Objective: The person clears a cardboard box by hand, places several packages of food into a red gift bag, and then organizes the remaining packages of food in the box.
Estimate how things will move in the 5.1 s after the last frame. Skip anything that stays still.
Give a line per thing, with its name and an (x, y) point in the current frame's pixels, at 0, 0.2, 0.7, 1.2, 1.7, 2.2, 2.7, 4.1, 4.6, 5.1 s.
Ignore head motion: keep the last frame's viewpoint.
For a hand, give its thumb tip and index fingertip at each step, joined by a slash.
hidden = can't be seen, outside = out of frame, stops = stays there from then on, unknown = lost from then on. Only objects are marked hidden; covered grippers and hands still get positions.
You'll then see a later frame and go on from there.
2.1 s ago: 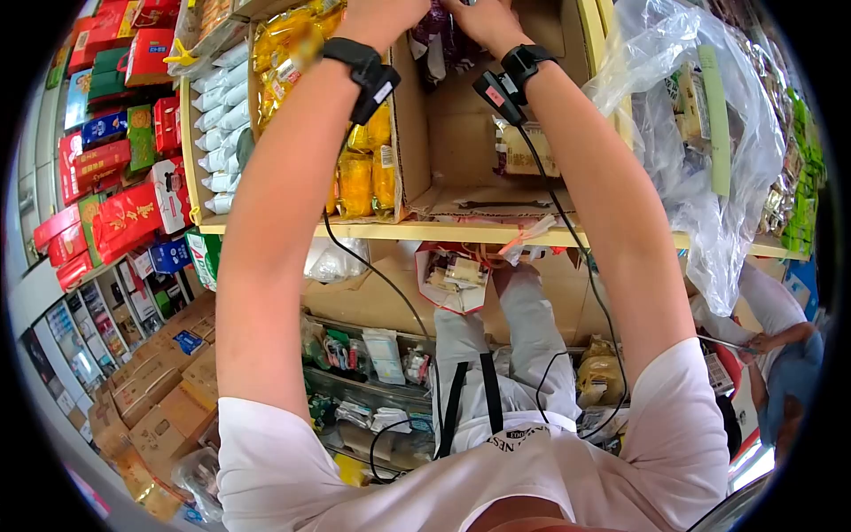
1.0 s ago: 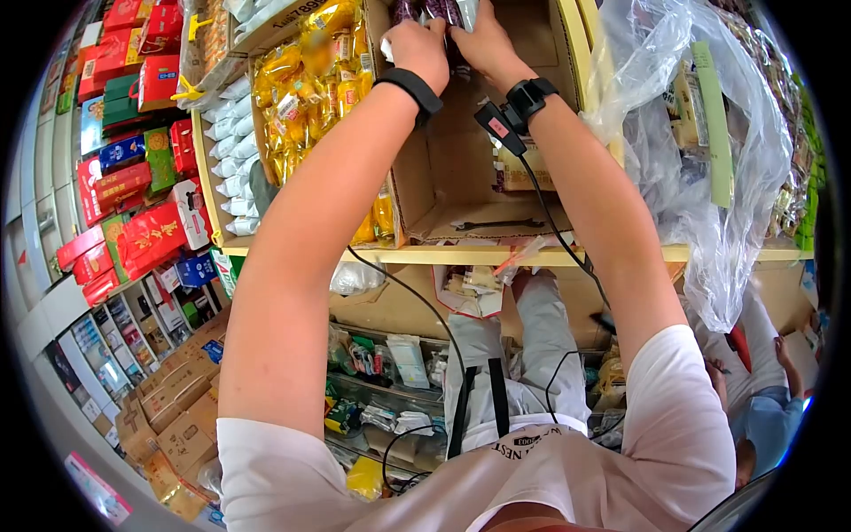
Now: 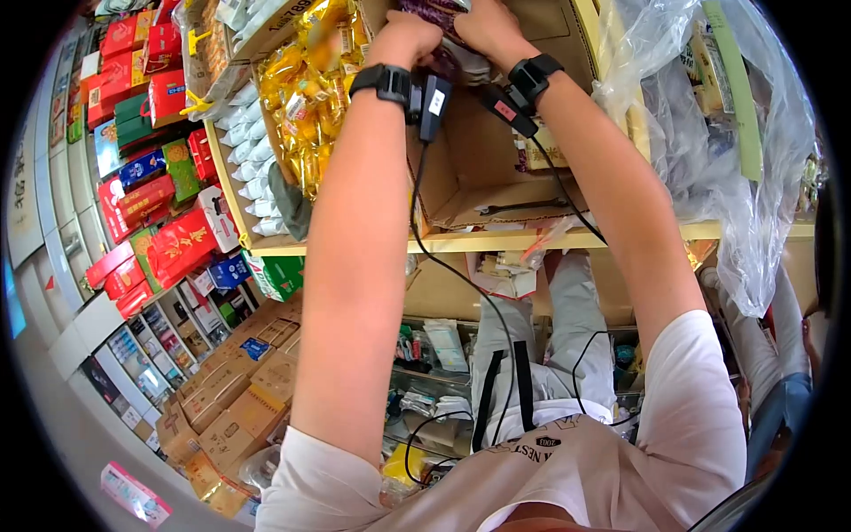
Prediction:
bunch of purple and white food packets: (445, 29) (445, 46) (456, 64) (470, 79) (470, 75) (474, 69) (454, 31) (426, 10) (432, 25) (438, 42)
beige and purple food packet: (543, 149) (543, 149) (543, 149) (543, 149) (543, 149) (543, 149) (543, 149) (543, 149) (543, 149) (521, 137)
left hand: (429, 33)/(423, 44) (435, 52)/(411, 48) (424, 66)/(433, 48) (429, 75)/(424, 73) (436, 53)/(437, 21) (441, 81)/(450, 18) (439, 50)/outside (437, 63)/(466, 55) unknown
right hand: (439, 3)/outside (442, 26)/(433, 10) (458, 24)/(462, 2) (446, 32)/(435, 25) outside/(437, 15) (499, 32)/(491, 36) outside outside unknown

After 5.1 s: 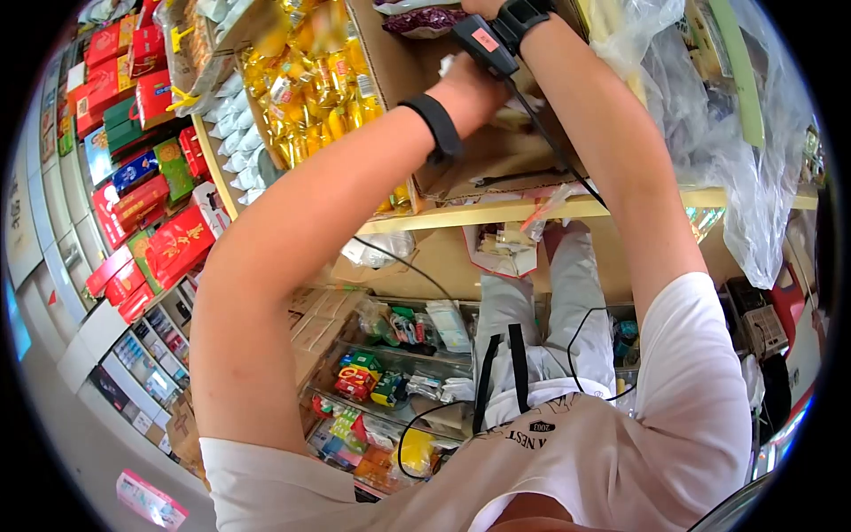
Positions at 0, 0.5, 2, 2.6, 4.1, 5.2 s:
bunch of purple and white food packets: (422, 16) outside hidden hidden hidden hidden
beige and purple food packet: (513, 106) (448, 27) (417, 36) hidden hidden hidden
crumpled white tissue: (447, 64) hidden (274, 88) (291, 137) stops
left hand: (489, 81)/(500, 74) (422, 12)/(426, 9) (278, 130)/(287, 122) (284, 218)/(282, 203) (512, 241)/(503, 237) (504, 230)/(489, 223)
right hand: outside outside outside (484, 10)/(455, 14) (516, 219)/(504, 199) (485, 227)/(495, 202)

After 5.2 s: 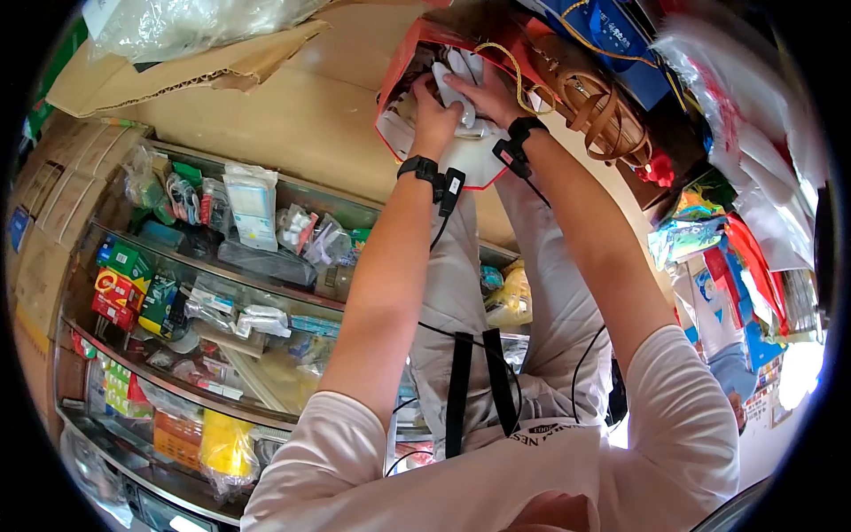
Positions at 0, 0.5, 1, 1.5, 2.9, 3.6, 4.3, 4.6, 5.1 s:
left hand: (458, 98)/(432, 70) (439, 112)/(424, 84) (422, 111)/(403, 80) (443, 135)/(421, 104) unknown
right hand: (444, 75)/(471, 46) (437, 88)/(470, 48) (456, 93)/(484, 47) (462, 98)/(501, 63) unknown

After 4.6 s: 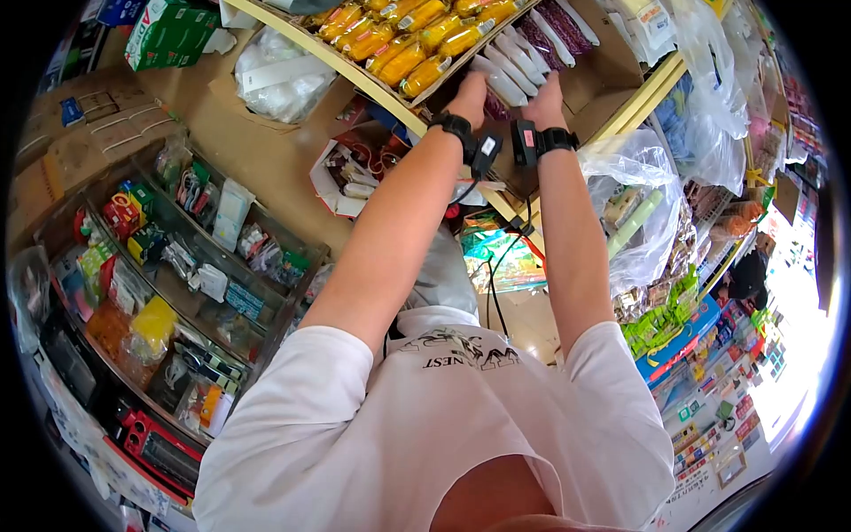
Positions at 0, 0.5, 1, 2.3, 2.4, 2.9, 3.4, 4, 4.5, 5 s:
bunch of purple and beige food packets: hidden hidden hidden (364, 171) (364, 171) (357, 179) (320, 186) (471, 142) (468, 91) (480, 103)
left hand: (487, 65)/(499, 68) (501, 41)/(511, 55) (494, 78)/(502, 83) (363, 182)/(373, 168) (362, 182)/(370, 171) (365, 190)/(367, 184) (312, 195)/(296, 183) (480, 209)/(486, 170) (438, 176)/(441, 156) (419, 182)/(422, 166)
right hand: (557, 68)/(528, 60) (562, 69)/(527, 52) (569, 93)/(541, 87) (363, 168)/(367, 159) (365, 169)/(369, 162) (363, 168)/(368, 164) (328, 181)/(334, 159) (461, 185)/(521, 96) (462, 111)/(471, 59) (495, 124)/(516, 109)

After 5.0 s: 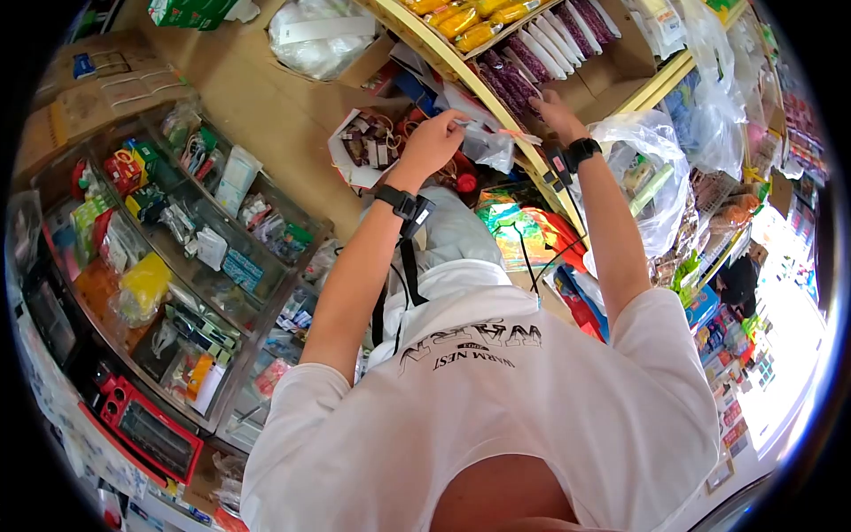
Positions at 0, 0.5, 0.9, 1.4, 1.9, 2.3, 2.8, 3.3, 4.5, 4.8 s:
bunch of five purple and white food packets: hidden hidden hidden hidden hidden hidden (370, 132) (383, 131) (384, 131) (387, 139)
left hand: (464, 129)/(466, 117) (432, 140)/(433, 129) (391, 150)/(395, 143) (343, 179)/(347, 176) (358, 133)/(357, 132) (357, 147)/(355, 134) (361, 144)/(353, 139) (370, 147)/(366, 139) (389, 151)/(382, 138) (370, 160)/(359, 149)
right hand: (527, 95)/(544, 85) (539, 53)/(525, 68) (563, 58)/(548, 74) (571, 79)/(555, 70) (364, 132)/(370, 129) (365, 119)/(366, 126) (366, 138)/(379, 129) (375, 138)/(398, 126) (381, 141)/(399, 129) (384, 145)/(411, 135)

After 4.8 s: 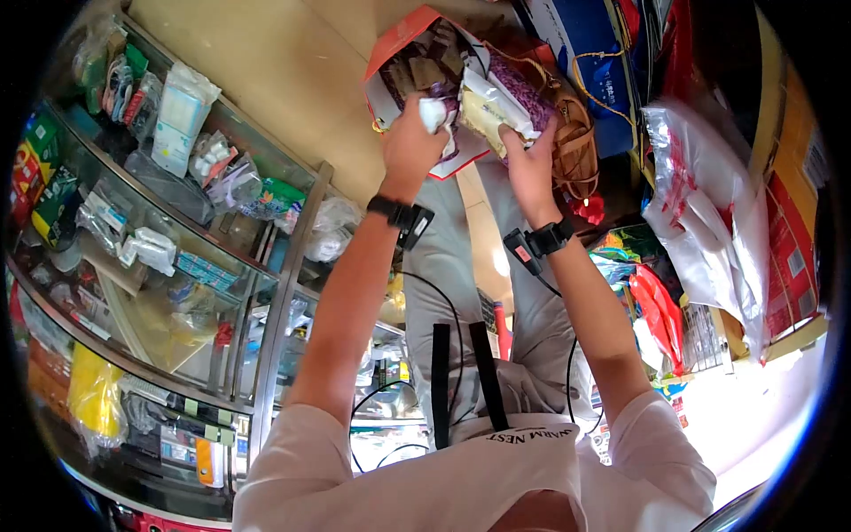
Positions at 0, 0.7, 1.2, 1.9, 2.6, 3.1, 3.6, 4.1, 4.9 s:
bunch of five purple and white food packets: (500, 104) (443, 113) (464, 118) (448, 128) (402, 167) outside hidden hidden hidden
left hand: (449, 130)/(425, 99) (379, 155)/(351, 108) (421, 157)/(389, 101) (404, 133)/(370, 56) (280, 180)/(305, 139) unknown
right hand: (502, 125)/(546, 109) (506, 109)/(492, 86) (514, 107)/(512, 75) (502, 121)/(485, 92) (580, 331)/(514, 116) unknown

